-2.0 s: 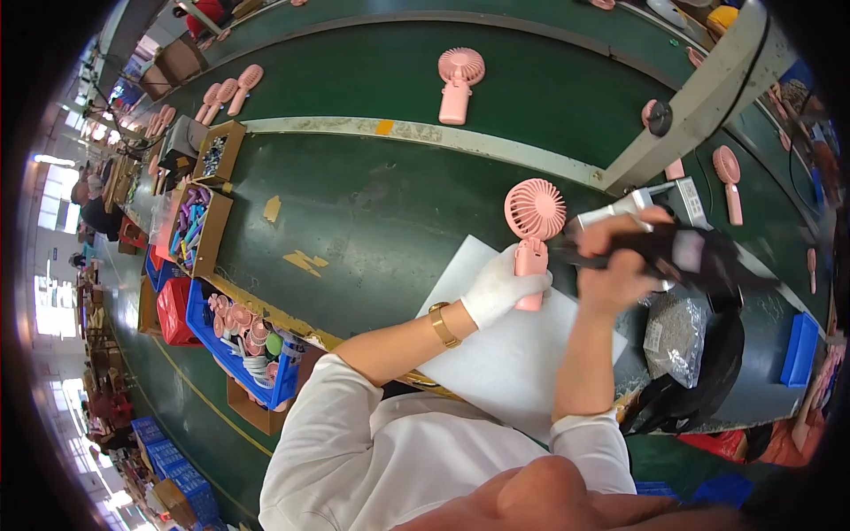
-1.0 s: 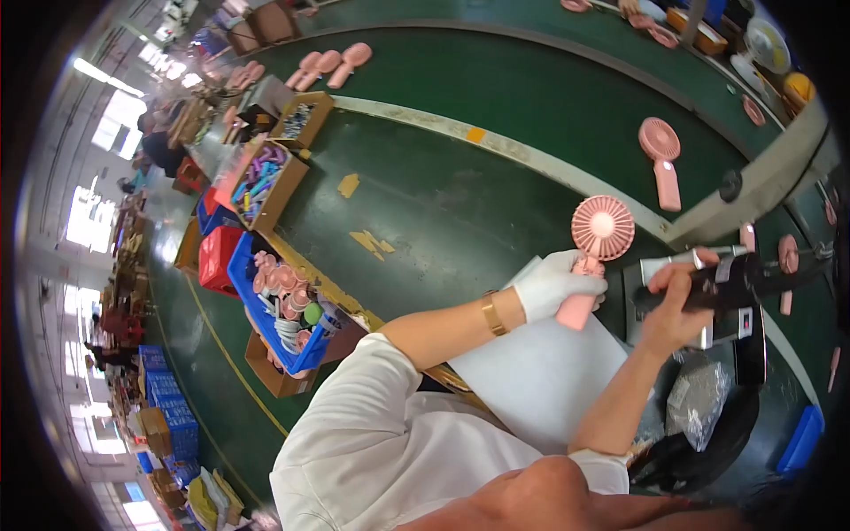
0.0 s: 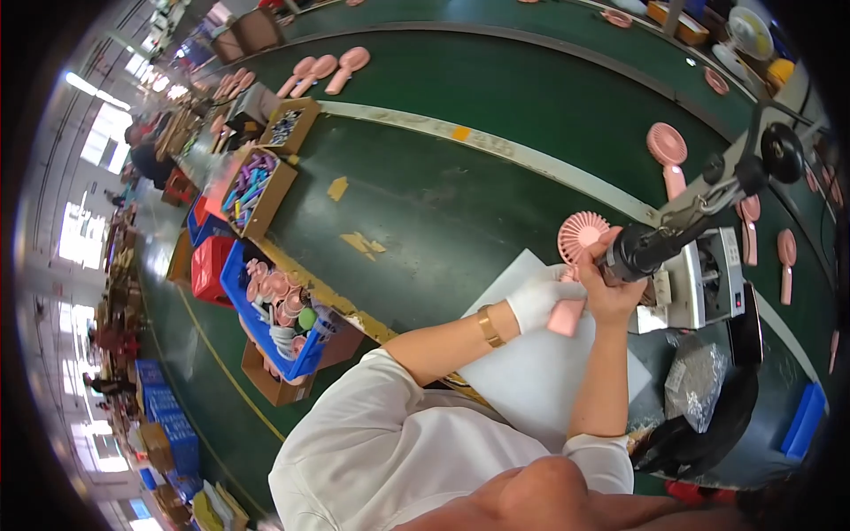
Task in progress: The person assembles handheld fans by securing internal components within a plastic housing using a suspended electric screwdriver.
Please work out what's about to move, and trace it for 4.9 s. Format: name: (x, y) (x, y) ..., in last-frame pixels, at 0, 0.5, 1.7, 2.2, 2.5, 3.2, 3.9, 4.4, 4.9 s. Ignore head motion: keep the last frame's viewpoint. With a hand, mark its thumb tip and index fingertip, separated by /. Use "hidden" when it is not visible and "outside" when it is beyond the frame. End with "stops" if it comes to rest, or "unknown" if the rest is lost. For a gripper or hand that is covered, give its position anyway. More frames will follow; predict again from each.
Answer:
black electric screwdriver: (637, 252) (717, 276) (665, 251) (700, 312) (630, 379) hidden hidden (621, 304) (622, 303)
pink handheld fan: (578, 265) (574, 268) (585, 264) (579, 244) (565, 98) (685, 142) stops
left hand: (581, 284)/(583, 277) (592, 293)/(590, 285) (589, 306)/(583, 291) (592, 295)/(589, 274) (586, 149)/(553, 107) (576, 176)/(572, 142) (575, 174)/(573, 153) stops
right hand: (582, 260)/(604, 232) (678, 252)/(706, 238) (621, 247)/(636, 223) (699, 349)/(711, 275) (722, 400)/(719, 388) (735, 355)/(749, 321) (718, 337)/(722, 318) (726, 327)/(725, 318) (734, 328)/(727, 335)

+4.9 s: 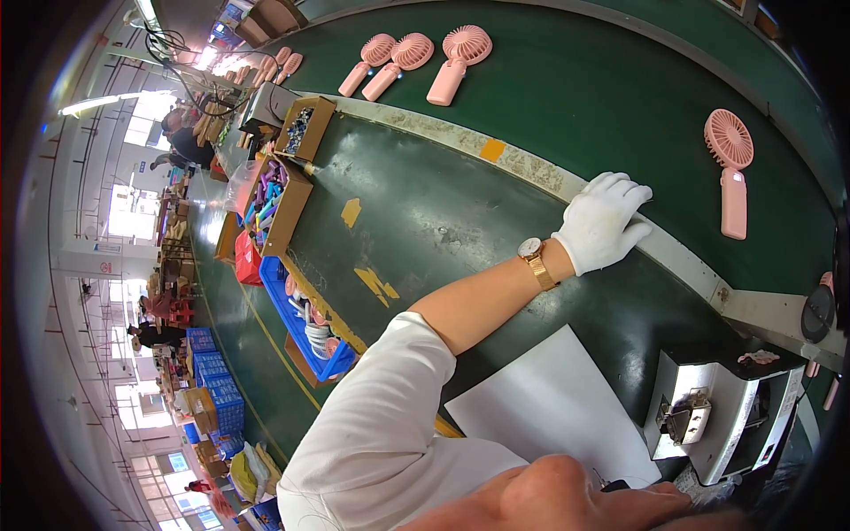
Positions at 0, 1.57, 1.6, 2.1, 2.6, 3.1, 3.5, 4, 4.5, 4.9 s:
black electric screwdriver: (616, 486) (732, 464) (737, 452) (726, 454) (712, 439) (708, 449) (736, 452) (736, 456) (738, 455) (730, 458)
pink handheld fan: (460, 60) (534, 468) (516, 506) outside outside outside outside outside outside outside
left hand: (645, 228)/(646, 194) (628, 319)/(628, 295) (630, 348)/(629, 327) (619, 393)/(625, 377) (615, 387)/(621, 371) (619, 390)/(625, 375) (622, 407)/(630, 381) (622, 409)/(629, 383) (619, 410)/(629, 383) (618, 408)/(631, 376)
right hand: outside (706, 440)/(755, 407) (711, 428)/(754, 402) (689, 487)/(735, 384) (654, 460)/(696, 372) (652, 423)/(707, 396) (713, 439)/(758, 398) stops

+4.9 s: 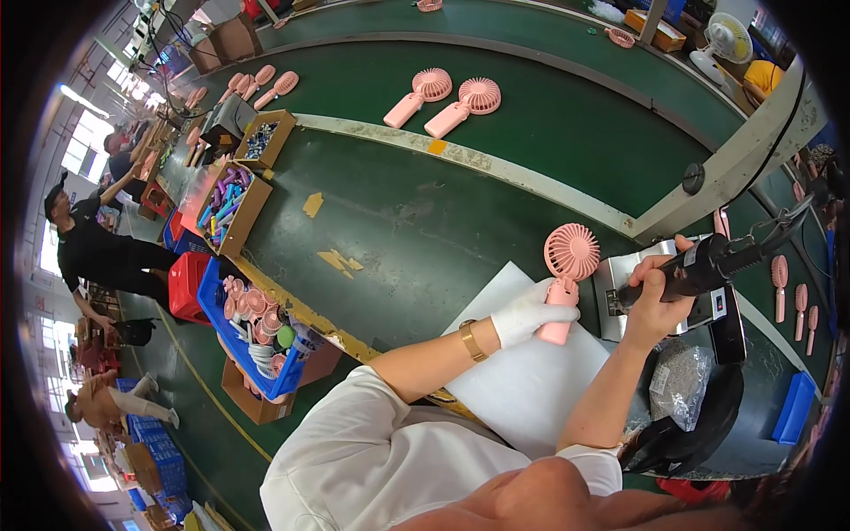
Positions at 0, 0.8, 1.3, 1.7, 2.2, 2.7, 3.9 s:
black electric screwdriver: (680, 273) (669, 273) (651, 272) (651, 275) (681, 274) (687, 284) (681, 267)
pink handheld fan: (566, 276) (580, 271) (576, 278) (586, 283) (673, 143) stops
pink handheld fan: (466, 105) (466, 105) (466, 105) (466, 105) (533, 120) (538, 114) (575, 277)
pink handheld fan: (421, 94) (421, 94) (421, 94) (421, 94) (421, 94) (506, 95) (470, 165)
left hand: (576, 315)/(576, 294) (575, 324)/(571, 304) (576, 325)/(569, 309) (575, 324)/(571, 305) (533, 138)/(516, 122) (530, 138)/(515, 124) (567, 296)/(565, 288)

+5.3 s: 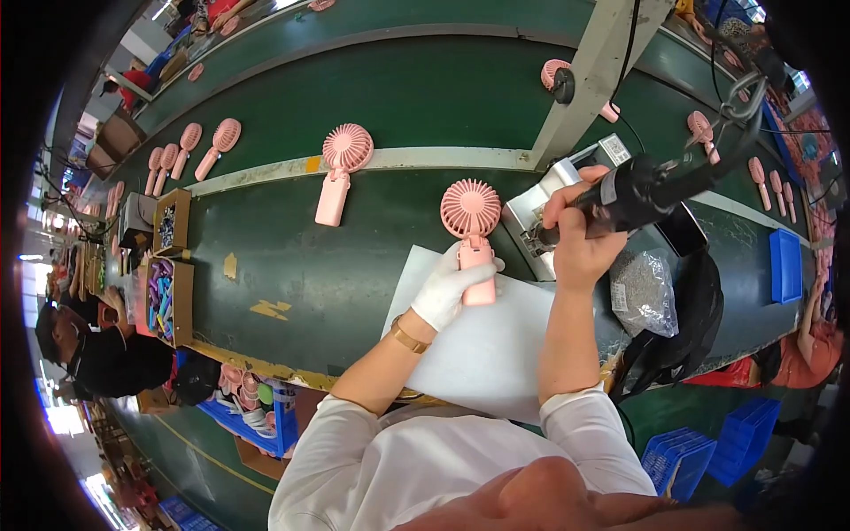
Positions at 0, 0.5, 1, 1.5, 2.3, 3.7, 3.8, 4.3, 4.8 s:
black electric screwdriver: (618, 202) (573, 187) (556, 197) (591, 212) (581, 180) (496, 222) (484, 227) (614, 201) (561, 199)
pink handheld fan: (473, 238) (474, 236) (467, 239) (470, 233) (479, 90) stops
pink handheld fan: (341, 169) (341, 169) (341, 169) (341, 169) (386, 181) (457, 242) (457, 242) (460, 235) (464, 237)
left hand: (490, 268)/(486, 248) (502, 277)/(492, 267) (501, 276)/(491, 268) (499, 267)/(492, 246) (417, 210)/(403, 194) (473, 257)/(476, 243) (468, 257)/(472, 240) (486, 265)/(482, 245) (499, 278)/(488, 263)
right hand: (556, 200)/(576, 174) (536, 209)/(533, 169) (530, 225)/(519, 180) (547, 223)/(552, 182) (527, 194)/(545, 162) (449, 250)/(466, 214) (442, 253)/(458, 219) (561, 201)/(576, 169) (523, 215)/(522, 166)

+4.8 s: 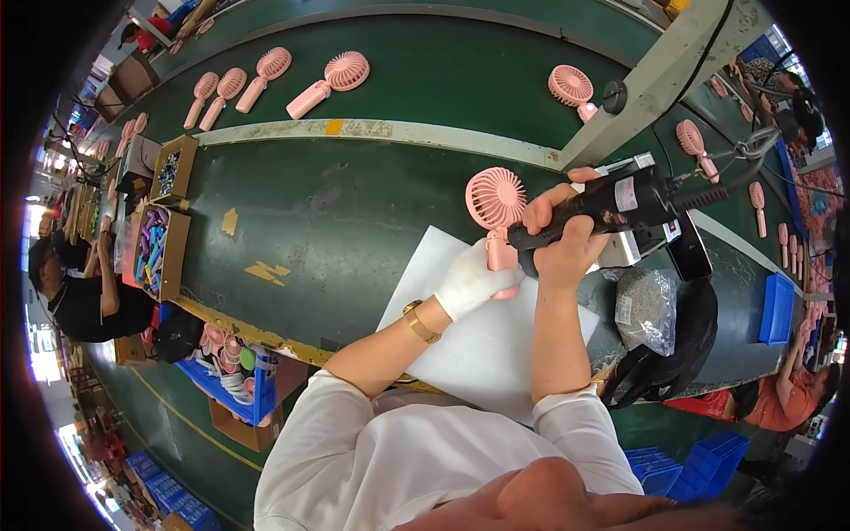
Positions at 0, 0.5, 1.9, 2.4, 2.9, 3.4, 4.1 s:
black electric screwdriver: (608, 208) (584, 205) (623, 196) (617, 199) (604, 185) (551, 200) (624, 186)
pink handheld fan: (499, 228) (493, 230) (565, 103) stops
pink handheld fan: (332, 81) (332, 81) (439, 118) (483, 246) (497, 234) (477, 247) (484, 235)
left hand: (520, 274)/(508, 257) (517, 274)/(503, 257) (466, 159)/(453, 144) (507, 257)/(505, 249) (503, 250)/(502, 244) (505, 253)/(503, 248) (520, 261)/(513, 244)
right hand: (576, 216)/(572, 171) (559, 223)/(553, 178) (575, 198)/(598, 169) (581, 195)/(591, 164) (580, 208)/(566, 163) (490, 234)/(511, 193) (586, 181)/(601, 158)

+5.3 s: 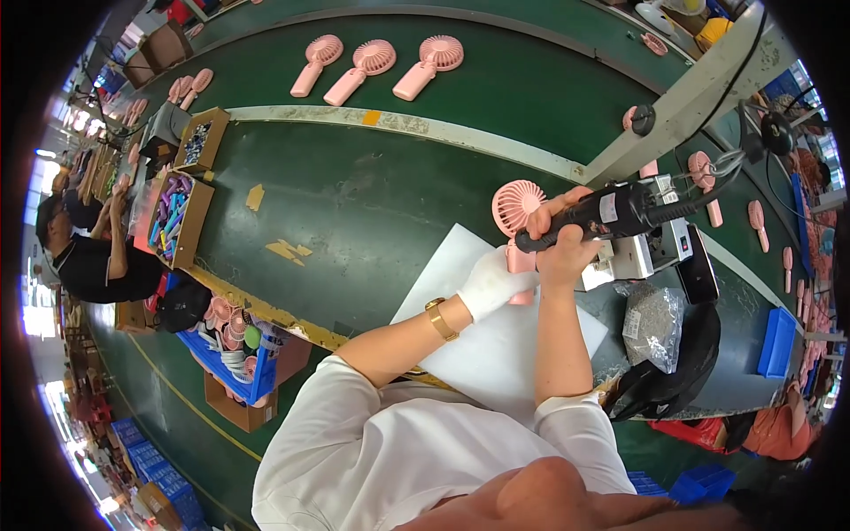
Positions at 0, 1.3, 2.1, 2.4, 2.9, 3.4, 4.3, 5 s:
black electric screwdriver: (598, 216) (652, 231) (641, 215) (632, 210) (611, 209) (575, 212) (623, 217) (606, 215)
pink handheld fan: (519, 236) (594, 111) stops
pink handheld fan: (430, 64) (438, 58) (498, 213) (535, 221) stops
pink handheld fan: (363, 69) (394, 61) (368, 135) stops
left hand: (537, 277)/(526, 265) (434, 88)/(423, 77) (514, 239)/(507, 227) (523, 252)/(525, 243) (520, 252)/(524, 244) (517, 251)/(522, 239) (532, 275)/(524, 262) (534, 273)/(526, 262)
right hand: (570, 237)/(570, 194) (615, 222)/(639, 195) (604, 216)/(623, 187) (618, 225)/(606, 181) (573, 229)/(569, 187) (522, 227)/(553, 195) (599, 230)/(594, 182) (585, 224)/(580, 190)

